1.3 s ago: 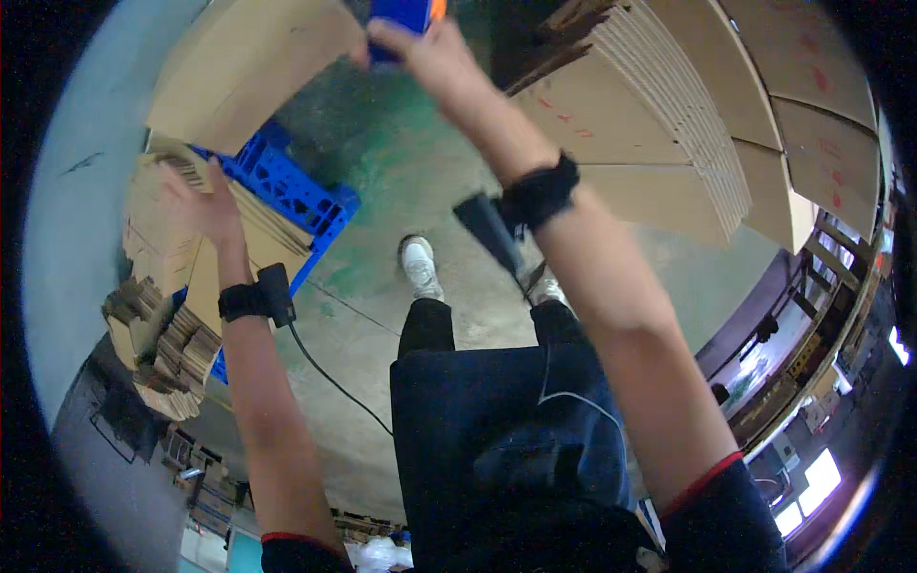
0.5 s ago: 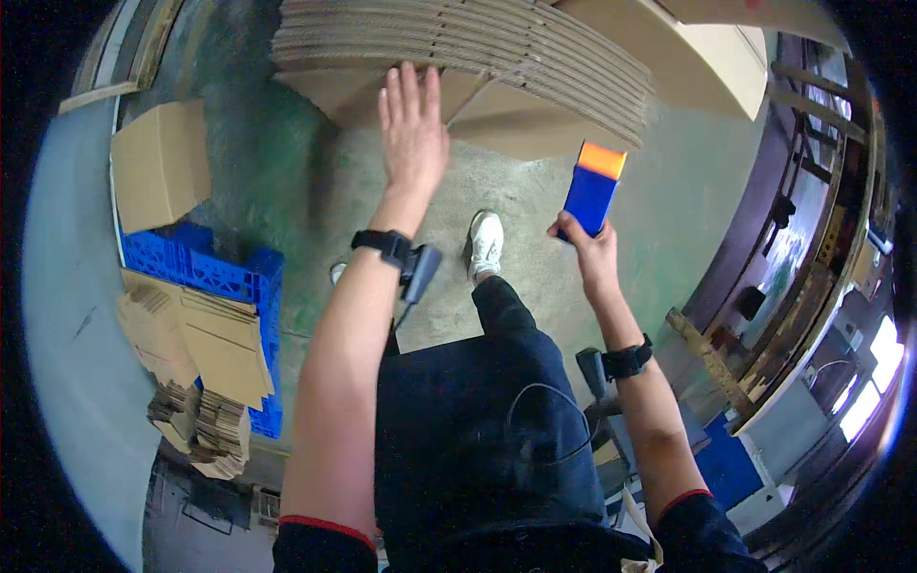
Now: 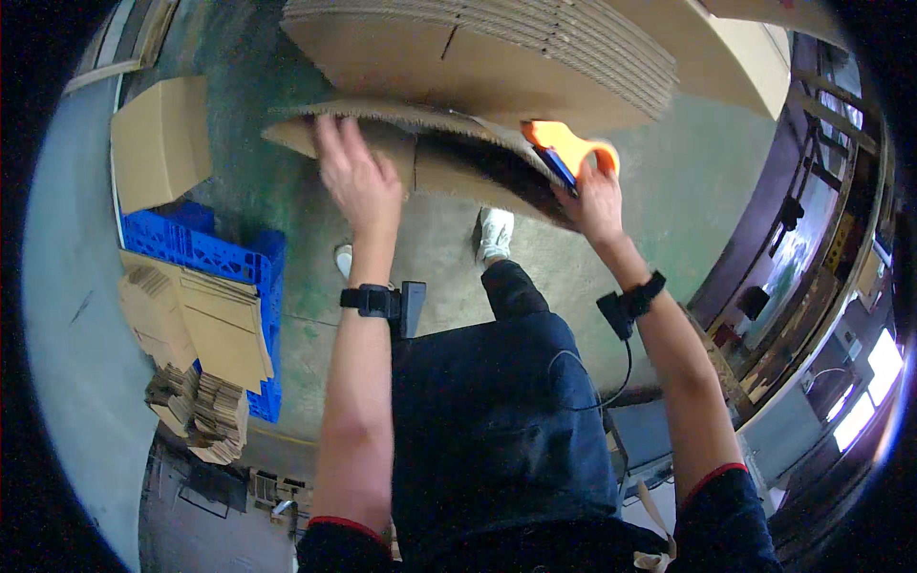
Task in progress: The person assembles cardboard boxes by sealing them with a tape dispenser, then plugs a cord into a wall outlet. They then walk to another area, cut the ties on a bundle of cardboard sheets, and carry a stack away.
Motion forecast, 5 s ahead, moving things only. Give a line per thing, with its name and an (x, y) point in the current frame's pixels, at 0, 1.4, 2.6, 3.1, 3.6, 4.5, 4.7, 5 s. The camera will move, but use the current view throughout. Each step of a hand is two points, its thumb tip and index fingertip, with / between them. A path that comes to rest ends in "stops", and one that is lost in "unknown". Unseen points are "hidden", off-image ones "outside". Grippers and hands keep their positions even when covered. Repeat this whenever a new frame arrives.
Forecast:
blue and orange tape dispenser: (567, 152) (436, 241) (436, 191) (424, 237) (416, 236) (470, 258) (506, 260) (526, 268)
cardboard box: (430, 155) (404, 228) (409, 197) (409, 198) (401, 194) (403, 206) (405, 205) (382, 206)
left hand: (369, 154)/(344, 127) (378, 238)/(348, 193) (379, 229)/(314, 203) (376, 229)/(354, 190) (363, 218)/(371, 212) (299, 193)/(296, 175) (350, 206)/(324, 177) (468, 260)/(473, 215)
right hand: (552, 188)/(576, 162) (444, 266)/(446, 244) (416, 219)/(421, 194) (428, 260)/(447, 249) (423, 262)/(437, 250) (459, 274)/(491, 273) (505, 275)/(534, 274) (519, 279)/(543, 277)

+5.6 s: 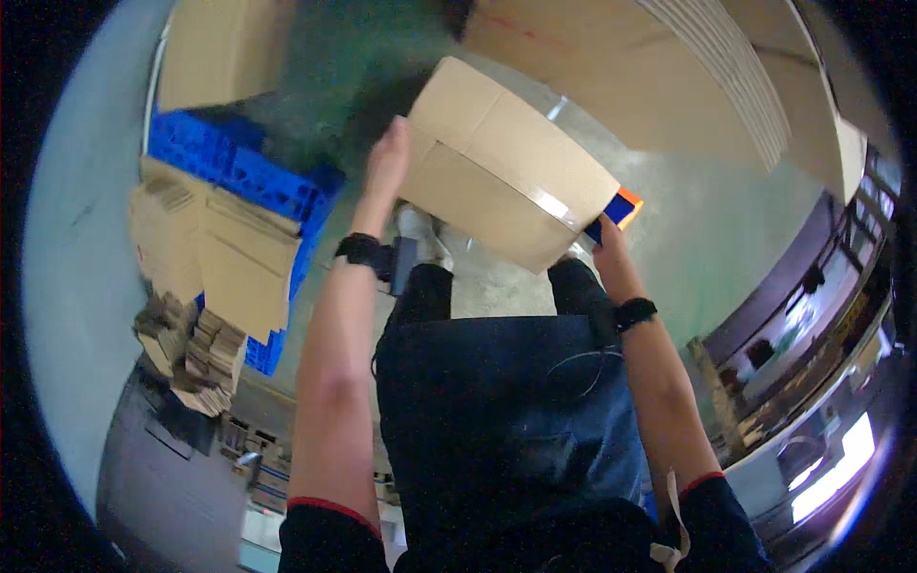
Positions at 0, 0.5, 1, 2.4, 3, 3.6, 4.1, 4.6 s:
blue and orange tape dispenser: (618, 212) outside (105, 182) hidden hidden hidden hidden hidden
cardboard box: (502, 165) (301, 54) (155, 24) stops
left hand: (402, 125)/(381, 120) (147, 307)/(141, 295) (74, 316)/(66, 298) unknown
right hand: (592, 207)/(589, 203) outside (106, 222)/(135, 205) unknown

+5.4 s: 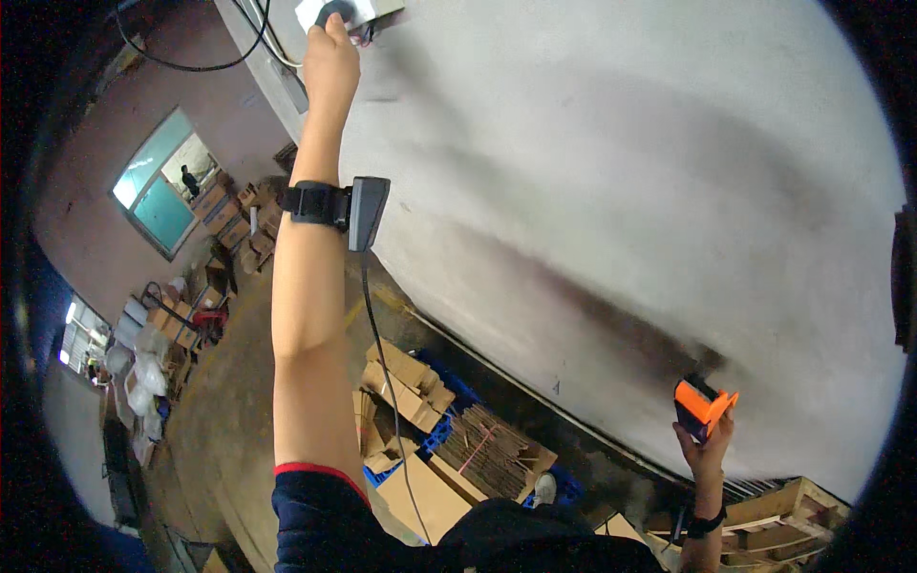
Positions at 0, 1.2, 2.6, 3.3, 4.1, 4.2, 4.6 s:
blue and orange tape dispenser: (702, 407) (690, 468) outside outside outside outside outside
left hand: (333, 15)/(335, 38) (454, 172)/(441, 137) outside outside outside outside outside
right hand: (678, 427)/(711, 396) (659, 483)/(666, 480) outside outside outside outside outside

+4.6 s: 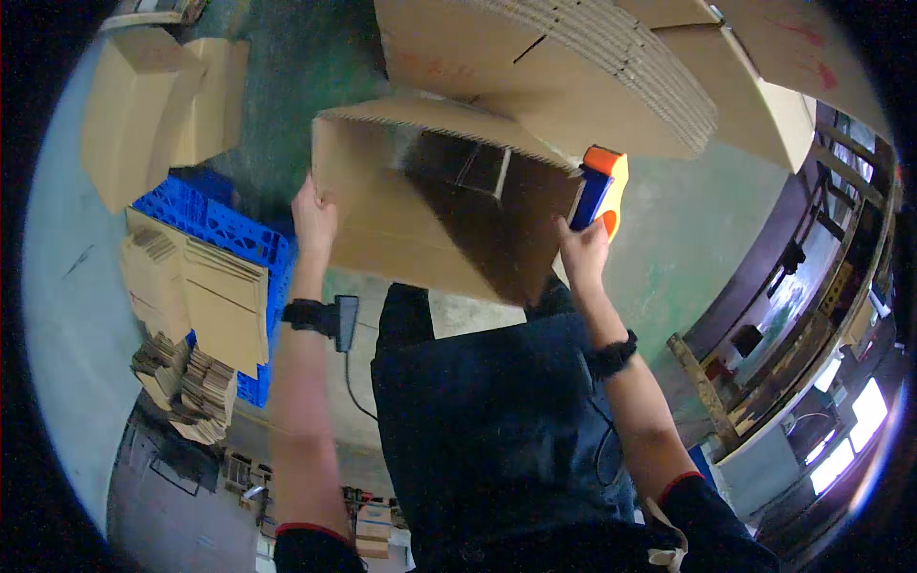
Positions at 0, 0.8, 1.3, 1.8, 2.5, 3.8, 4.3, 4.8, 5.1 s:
blue and orange tape dispenser: (599, 189) (560, 236) (477, 155) (530, 113) (498, 207) (542, 232) (588, 251) (604, 202) (521, 180)
cardboard box: (444, 201) (459, 195) (459, 180) (443, 166) (444, 165) (464, 176) (473, 174) (474, 176) (334, 216)
left hand: (333, 188)/(325, 160) (432, 197)/(414, 150) (427, 276)/(412, 227) unknown
right hand: (551, 218)/(575, 213) (554, 263)/(557, 232) (491, 175)/(488, 162) (509, 153)/(515, 121) (505, 229)/(515, 225) (539, 245)/(557, 246) (587, 260)/(597, 261) (579, 205)/(581, 205) (502, 199)/(496, 195)

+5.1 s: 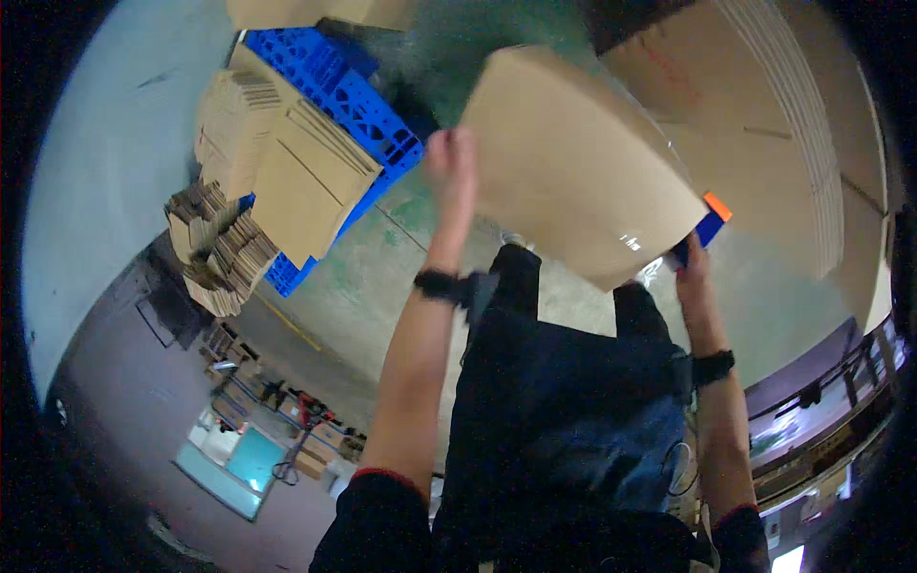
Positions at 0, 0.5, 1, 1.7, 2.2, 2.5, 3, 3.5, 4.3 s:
blue and orange tape dispenser: (704, 226) (417, 231) (708, 244) (801, 229) (745, 258) (723, 294) (659, 173) (746, 156) (674, 225)
cardboard box: (576, 165) (288, 166) stops
cardboard box: hidden hidden hidden (725, 167) (638, 191) (628, 196) (632, 194) (641, 172) (649, 176)
left hand: (459, 136)/(458, 140) (266, 262)/(294, 241) (619, 133)/(621, 117) (726, 172)/(738, 140) (551, 112)/(559, 71) (618, 152)/(622, 101) (574, 249)/(589, 197) (608, 173)/(551, 111) (634, 148)/(626, 133)
right hand: (684, 232)/(673, 223) (413, 264)/(425, 259) (689, 255)/(682, 259) (775, 246)/(800, 241) (712, 261)/(717, 271) (709, 303)/(723, 285) (657, 198)/(665, 190) (716, 177)/(728, 161) (680, 242)/(677, 239)

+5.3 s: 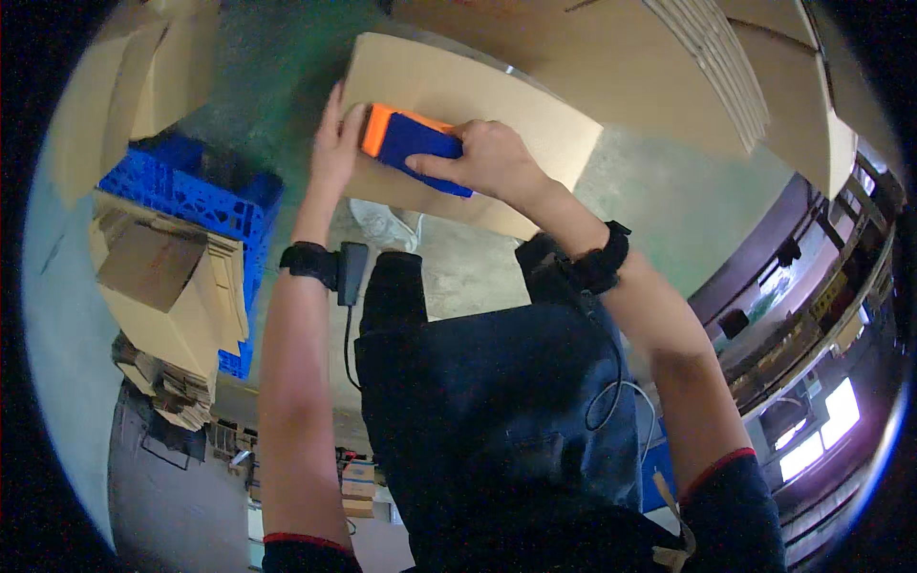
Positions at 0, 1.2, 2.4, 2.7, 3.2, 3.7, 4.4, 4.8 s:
blue and orange tape dispenser: (415, 146) (589, 183) (416, 213) (638, 184) (726, 109) (640, 165) (547, 180) (461, 113)
cardboard box: (470, 136) (455, 136) (129, 364) stops
cardboard box: hidden hidden hidden (596, 37) (565, 73) (461, 159) (438, 150) (440, 153)
left hand: (357, 104)/(341, 85) (482, 135)/(476, 107) (243, 199)/(227, 176) (642, 83)/(658, 44) (598, 115)/(603, 77) (314, 112)/(293, 75) (425, 149)/(395, 91) (403, 249)/(392, 188)
right hand: (428, 172)/(466, 159) (565, 184)/(562, 191) (408, 254)/(418, 255) (611, 204)/(605, 208) (688, 142)/(709, 128) (590, 200)/(617, 199) (544, 223)/(555, 193) (465, 151)/(480, 128)

